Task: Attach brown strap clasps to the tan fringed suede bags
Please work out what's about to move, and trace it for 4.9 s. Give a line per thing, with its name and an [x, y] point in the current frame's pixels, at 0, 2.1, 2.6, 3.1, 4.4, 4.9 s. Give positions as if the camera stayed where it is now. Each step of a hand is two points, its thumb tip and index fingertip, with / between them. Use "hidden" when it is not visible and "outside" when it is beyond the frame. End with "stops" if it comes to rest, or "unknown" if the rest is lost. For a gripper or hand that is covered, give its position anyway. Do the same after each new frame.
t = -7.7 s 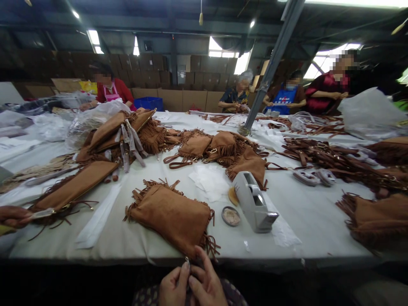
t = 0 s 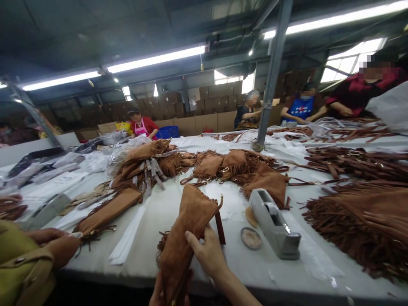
tan fringed suede bag: [185, 238] [226, 224] [208, 235] [192, 246] [192, 245] [187, 246]
brown strap with metal clasp: [220, 208] [281, 259] [265, 265] [251, 270] hidden [236, 252]
right hand: [190, 229]/[190, 221] [299, 270]/[275, 254] unknown

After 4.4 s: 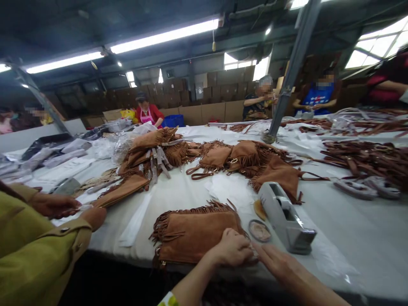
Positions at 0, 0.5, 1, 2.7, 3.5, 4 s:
tan fringed suede bag: [196, 235] [192, 236] [191, 238] [195, 227] [202, 227] [205, 223]
brown strap with metal clasp: hidden [241, 244] [235, 239] [199, 291] [240, 279] [243, 245]
left hand: [249, 251]/[243, 255] [250, 256]/[249, 248] [243, 257]/[241, 228] [187, 268]/[191, 270] [210, 270]/[218, 258] [218, 244]/[221, 244]

